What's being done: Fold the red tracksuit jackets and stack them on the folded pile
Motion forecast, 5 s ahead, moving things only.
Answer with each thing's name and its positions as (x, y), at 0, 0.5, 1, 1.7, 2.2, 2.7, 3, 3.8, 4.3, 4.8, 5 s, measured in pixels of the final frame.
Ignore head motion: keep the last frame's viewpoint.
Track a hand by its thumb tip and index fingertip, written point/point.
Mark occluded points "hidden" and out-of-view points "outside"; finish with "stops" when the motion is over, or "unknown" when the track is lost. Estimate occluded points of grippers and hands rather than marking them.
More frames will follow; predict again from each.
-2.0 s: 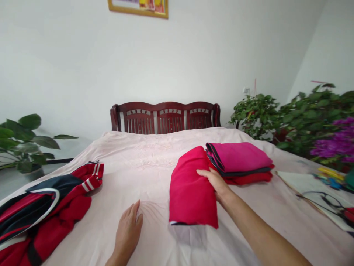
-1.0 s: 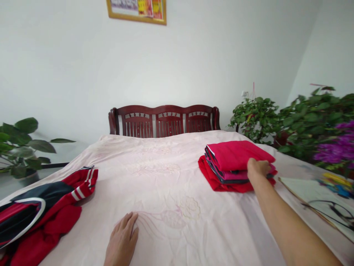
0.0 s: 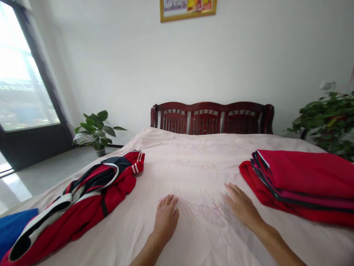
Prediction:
red, navy and white jacket with blue badge: (97, 179) (97, 179) (97, 179) (100, 182) (120, 176) (162, 208) (162, 205) (178, 190) (176, 192) (190, 214) (197, 214)
crumpled red, navy and white jacket: (72, 218) (72, 218) (72, 218) (72, 218) (72, 218) (72, 218) (72, 218) (72, 218) (90, 210) (102, 184) (102, 184)
left hand: (174, 210)/(177, 199) (168, 219)/(171, 203) (146, 213)/(147, 201) (105, 185)/(105, 183) (151, 153)/(153, 158) (154, 181)/(159, 174) (129, 190)/(137, 176) (161, 236)/(178, 210) (115, 211)/(130, 203) (139, 202)/(154, 185) (178, 204)/(189, 190)
right hand: (229, 194)/(226, 184) (210, 208)/(208, 197) (210, 208)/(208, 198) (211, 208)/(208, 198) (211, 207)/(207, 198) (215, 201)/(211, 195) (199, 220)/(194, 202) (192, 165)/(191, 155) (208, 211)/(201, 215) (267, 222)/(267, 213) (248, 213)/(247, 209)

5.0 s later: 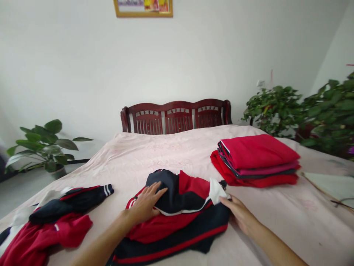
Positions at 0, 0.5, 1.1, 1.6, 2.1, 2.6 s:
red, navy and white jacket with blue badge: (177, 213) (172, 210) (171, 190) (181, 209) (154, 215) (160, 204)
left hand: (157, 210)/(167, 191) (124, 174)/(131, 171) (137, 129)/(137, 122) (149, 194)/(142, 185) (106, 190)/(108, 184) (154, 172)/(152, 169)
right hand: (218, 197)/(218, 193) (216, 187)/(207, 187) (219, 176)/(218, 170) (225, 196)/(223, 190) unknown

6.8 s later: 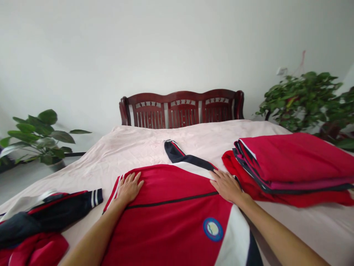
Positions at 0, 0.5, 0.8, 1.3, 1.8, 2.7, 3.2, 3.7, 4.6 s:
red, navy and white jacket with blue badge: (171, 214) (169, 221) (166, 225) (166, 237) (159, 230) (159, 223) (160, 225) (160, 222) (156, 233)
left hand: (142, 182)/(140, 173) (131, 204)/(132, 190) (106, 228)/(114, 216) outside/(89, 263) outside/(91, 264) outside/(87, 264) outside outside outside
right hand: (212, 181)/(211, 172) (214, 196)/(211, 183) (222, 205)/(217, 192) outside (238, 218)/(224, 210) (225, 249)/(223, 237) (216, 202)/(216, 206) (222, 199)/(211, 183) (209, 233)/(192, 204)

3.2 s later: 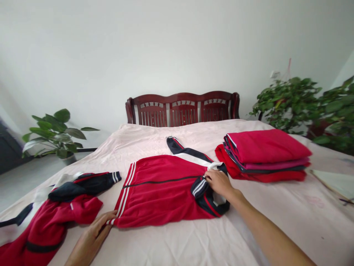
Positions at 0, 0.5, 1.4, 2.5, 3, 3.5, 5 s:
red, navy and white jacket with blue badge: (165, 191) (165, 190) (163, 192) (168, 196) (168, 198) (168, 198) (171, 198)
left hand: (112, 223)/(116, 216) (112, 224)/(116, 216) (112, 224)/(116, 217) (113, 227)/(116, 217) (107, 219)/(109, 212) (107, 222)/(110, 215) (147, 206)/(148, 203)
right hand: (205, 177)/(205, 180) (210, 176)/(203, 166) (196, 185)/(187, 171) (235, 215)/(218, 213) (232, 215)/(223, 216) unknown

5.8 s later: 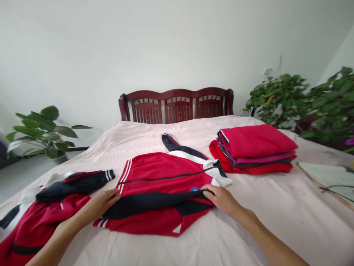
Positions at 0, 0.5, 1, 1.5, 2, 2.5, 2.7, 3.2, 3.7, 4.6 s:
right hand: (204, 191)/(201, 192) (204, 189)/(200, 184) (200, 199)/(196, 195) (203, 191)/(200, 189) (213, 187)/(206, 184) (214, 183)/(210, 182) (212, 184)/(207, 178) (190, 227)/(186, 226) (194, 201)/(188, 187) (204, 194)/(202, 182)

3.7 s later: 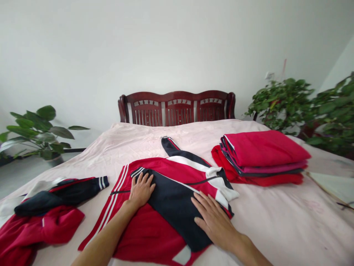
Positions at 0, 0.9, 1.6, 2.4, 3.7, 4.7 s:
right hand: (196, 216)/(190, 199) (207, 208)/(205, 193) stops

